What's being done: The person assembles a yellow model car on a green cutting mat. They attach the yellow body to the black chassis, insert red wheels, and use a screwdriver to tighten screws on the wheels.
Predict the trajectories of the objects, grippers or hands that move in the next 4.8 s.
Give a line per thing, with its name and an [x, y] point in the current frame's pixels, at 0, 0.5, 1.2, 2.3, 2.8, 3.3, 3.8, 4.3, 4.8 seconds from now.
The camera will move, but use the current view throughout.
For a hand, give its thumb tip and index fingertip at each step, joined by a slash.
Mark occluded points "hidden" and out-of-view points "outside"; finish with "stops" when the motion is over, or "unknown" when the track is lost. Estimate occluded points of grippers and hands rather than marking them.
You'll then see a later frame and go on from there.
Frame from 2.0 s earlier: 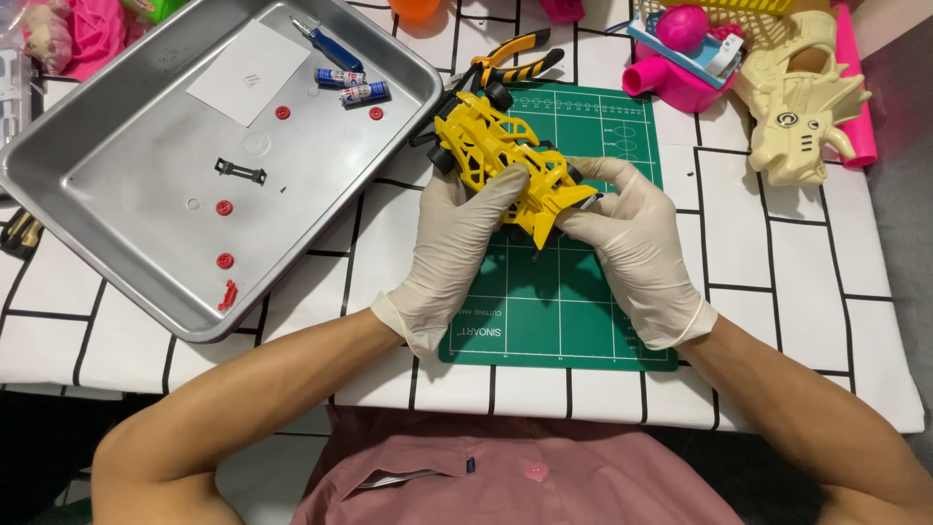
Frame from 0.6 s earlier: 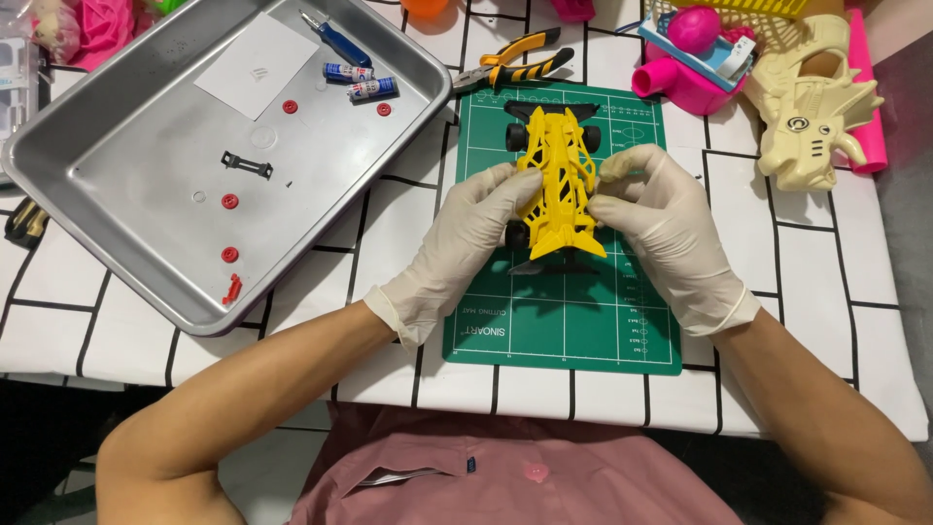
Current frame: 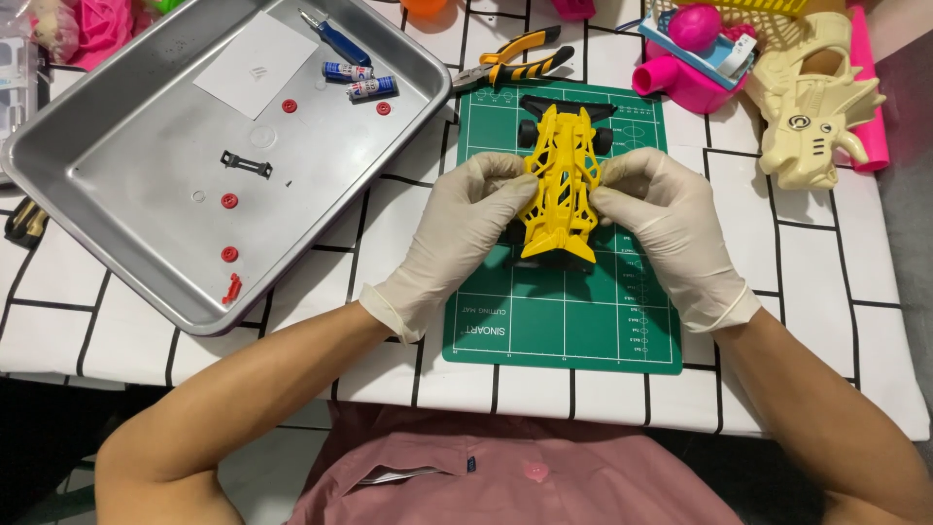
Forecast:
yellow model car body: [561, 182] [559, 189] [551, 196] [517, 193] [521, 193] [539, 196] [544, 197] stops
black car chassis with wheels: [560, 185] [556, 192] [547, 205] [525, 223] stops
left hand: [547, 178]/[534, 169] [547, 194]/[537, 173] [522, 198]/[516, 172] [549, 249]/[521, 234] [501, 218]/[514, 188] [535, 262]/[546, 210] [541, 263]/[543, 207] [555, 261]/[540, 212] [537, 261]/[549, 208]
right hand: [590, 192]/[599, 174] [582, 195]/[588, 173] [578, 202]/[577, 180] [391, 115]/[365, 106] [527, 204]/[520, 188] [563, 246]/[566, 245] [568, 252]/[559, 254] [582, 253]/[556, 255] [556, 246]/[588, 252]

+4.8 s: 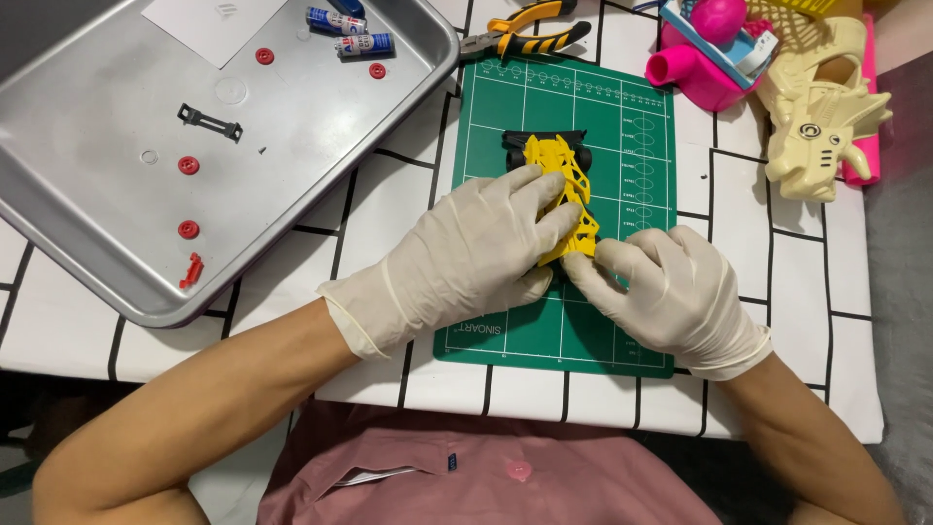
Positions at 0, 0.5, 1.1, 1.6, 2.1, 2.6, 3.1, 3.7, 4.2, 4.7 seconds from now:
yellow model car body: [564, 200] [568, 200] [576, 187] [578, 192] [580, 197] [582, 202] [601, 203] [610, 200] stops
black plastic battery bracket: [210, 122] [210, 122] [210, 122] [210, 122] [203, 117] [585, 104] [644, 208] [637, 225] [635, 229] [630, 234]
left hand: [548, 262]/[569, 207] [571, 255]/[577, 201] [578, 232]/[585, 179] [565, 247]/[550, 225] [563, 248]/[536, 235] [596, 238]/[567, 208] [591, 233]/[602, 173] [587, 229]/[605, 173] [587, 228]/[609, 175] [584, 231]/[613, 170]
right hand: [570, 247]/[607, 257] [591, 269]/[576, 270] [557, 321]/[572, 304] [318, 174]/[294, 163] [248, 110]/[255, 118] [577, 77]/[576, 51] [650, 221]/[646, 192] [590, 215]/[588, 196] [589, 217]/[582, 195] [590, 217]/[589, 199]

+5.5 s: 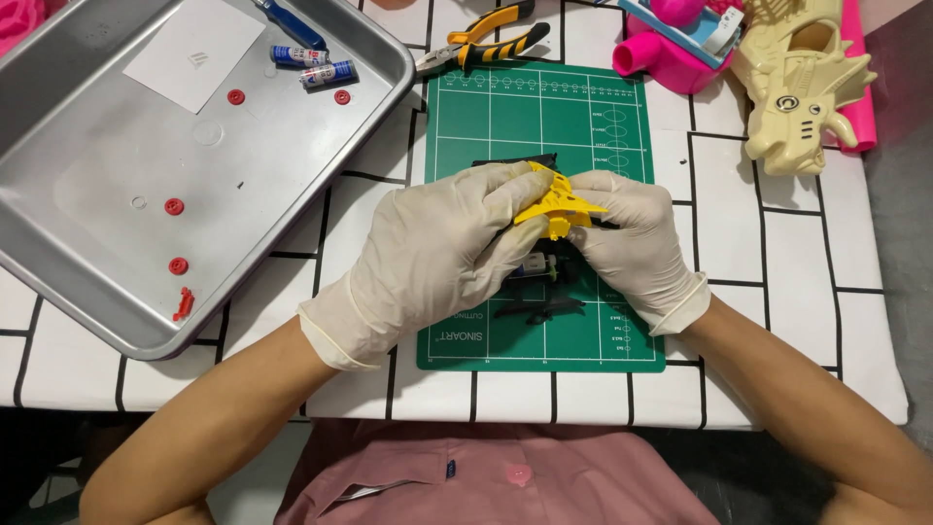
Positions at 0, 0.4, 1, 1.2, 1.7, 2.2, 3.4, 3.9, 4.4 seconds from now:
yellow model car body: [557, 201] [556, 203] [556, 205] [553, 204] [555, 205] [552, 205] [530, 218] [526, 214] [520, 213]
left hand: [534, 228]/[548, 174] [532, 230]/[548, 175] [533, 234]/[549, 176] [536, 234]/[546, 178] [537, 237]/[546, 176] [534, 234]/[546, 177] [530, 287]/[548, 213] [524, 307]/[537, 215] [541, 300]/[513, 131]
right hand: [552, 218]/[547, 196] [544, 222]/[542, 207] [563, 213]/[545, 206] [559, 217]/[544, 210] [550, 226]/[540, 207] [540, 224]/[543, 195] [575, 272]/[559, 252] [567, 272]/[552, 254] [564, 271]/[550, 253]

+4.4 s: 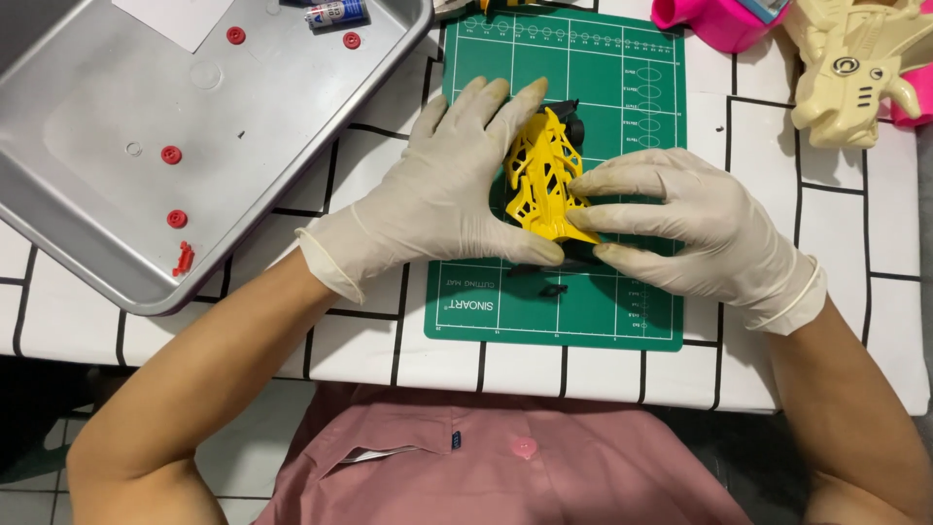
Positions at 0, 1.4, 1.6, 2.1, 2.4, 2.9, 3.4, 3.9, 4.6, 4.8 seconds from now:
yellow model car body: [545, 175] [526, 156] [528, 154] [530, 153] [534, 157] [540, 173] [540, 176] [529, 156] [497, 118] [497, 121]
black car chassis with wheels: [544, 187] [526, 159] [526, 159] [526, 156] [527, 170] [537, 191] [538, 196] [527, 172] [499, 133] [500, 136]
small black body latch: [553, 290] [553, 290] [553, 290] [553, 290] [553, 290] [553, 290] [553, 290] [553, 290] [569, 252] [574, 239]
left hand: [561, 270]/[543, 83] [549, 180]/[512, 47] [551, 176]/[510, 45] [543, 159]/[480, 26] [544, 145]/[490, 50] [538, 149]/[515, 82] [543, 157]/[518, 97] [523, 136]/[478, 46] [486, 91]/[471, 47] [490, 97]/[476, 53]
right hand: [590, 241]/[577, 220] [577, 225]/[573, 137] [571, 235]/[576, 133] [580, 205]/[579, 140] [602, 213]/[595, 150] [642, 220]/[633, 189] [609, 264]/[627, 199] [610, 258]/[662, 213] [555, 275]/[525, 288] [552, 278]/[531, 289]

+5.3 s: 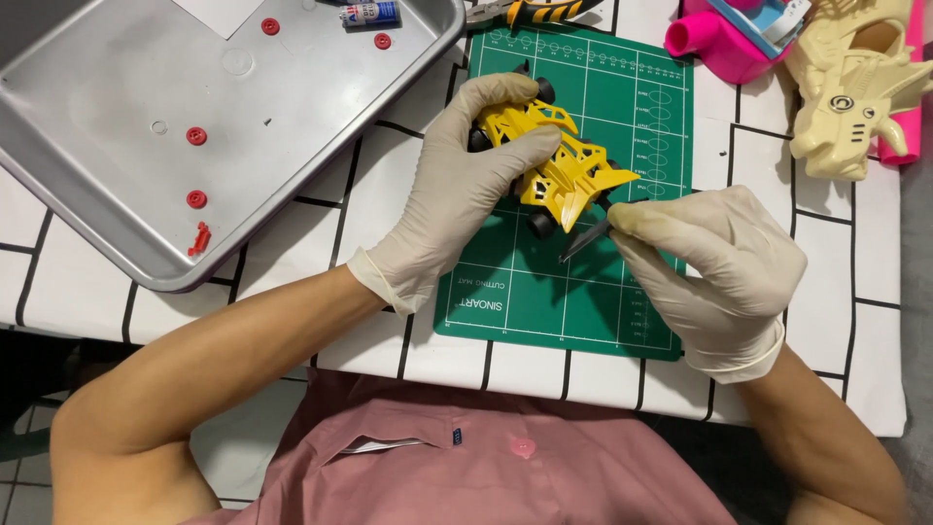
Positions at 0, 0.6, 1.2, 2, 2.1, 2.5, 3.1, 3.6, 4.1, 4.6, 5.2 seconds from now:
yellow model car body: [554, 157] [551, 158] [546, 174] [548, 178] [552, 179] [549, 179] [550, 177] [545, 168] [544, 167] [553, 179] [551, 188]
black car chassis with wheels: [551, 168] [549, 168] [546, 182] [549, 186] [550, 187] [549, 186] [550, 185] [547, 176] [545, 175] [549, 182] [549, 190]
small black body latch: [612, 214] [595, 208] [592, 223] [596, 233] [596, 234] [592, 236] [598, 225] [599, 218] [599, 221] hidden hidden
left hand: [550, 137]/[536, 99] [551, 139]/[536, 98] [558, 150]/[546, 117] [561, 154]/[545, 115] [560, 155]/[544, 117] [560, 156]/[547, 118] [559, 157]/[543, 116] [557, 147]/[536, 102] [558, 144]/[538, 93] [566, 173]/[534, 61] [575, 189]/[547, 83]
right hand: [611, 217]/[632, 217] [592, 193]/[609, 199] [609, 197]/[594, 215] [599, 217]/[598, 216] [594, 215]/[599, 212] [597, 211]/[597, 214] [583, 218]/[604, 217] [586, 215]/[606, 208] [582, 219]/[610, 215] [663, 184]/[657, 174] [573, 251]/[571, 209]

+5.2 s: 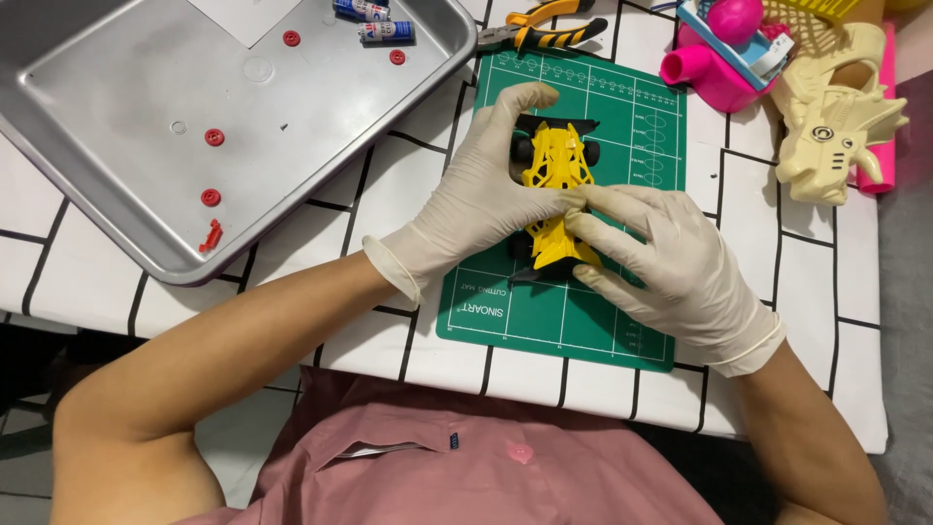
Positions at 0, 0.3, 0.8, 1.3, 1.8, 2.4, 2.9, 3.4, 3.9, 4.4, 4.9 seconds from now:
yellow model car body: [558, 195] [558, 200] [551, 206] [581, 204] stops
small red roller wheel: [292, 38] [292, 38] [292, 38] hidden hidden [617, 229] [618, 252] [615, 256] [617, 285] [602, 285] [600, 287]
left hand: [579, 200]/[555, 100] [580, 198]/[551, 104] [573, 204]/[532, 127] [297, 22]/outside [295, 38]/[311, 4] [598, 228]/[618, 182] [604, 257]/[629, 186] [613, 265]/[630, 200] [588, 216]/[588, 194] [577, 228]/[582, 201] [576, 229]/[579, 202]
right hand: [575, 259]/[574, 218] [579, 256]/[572, 216] [568, 257]/[567, 220] [621, 237]/[643, 175] [645, 215]/[661, 172] [611, 263]/[650, 229] [607, 255]/[641, 229] [607, 253]/[633, 234] [618, 296]/[632, 289] [605, 287]/[618, 288] [599, 292]/[613, 283]

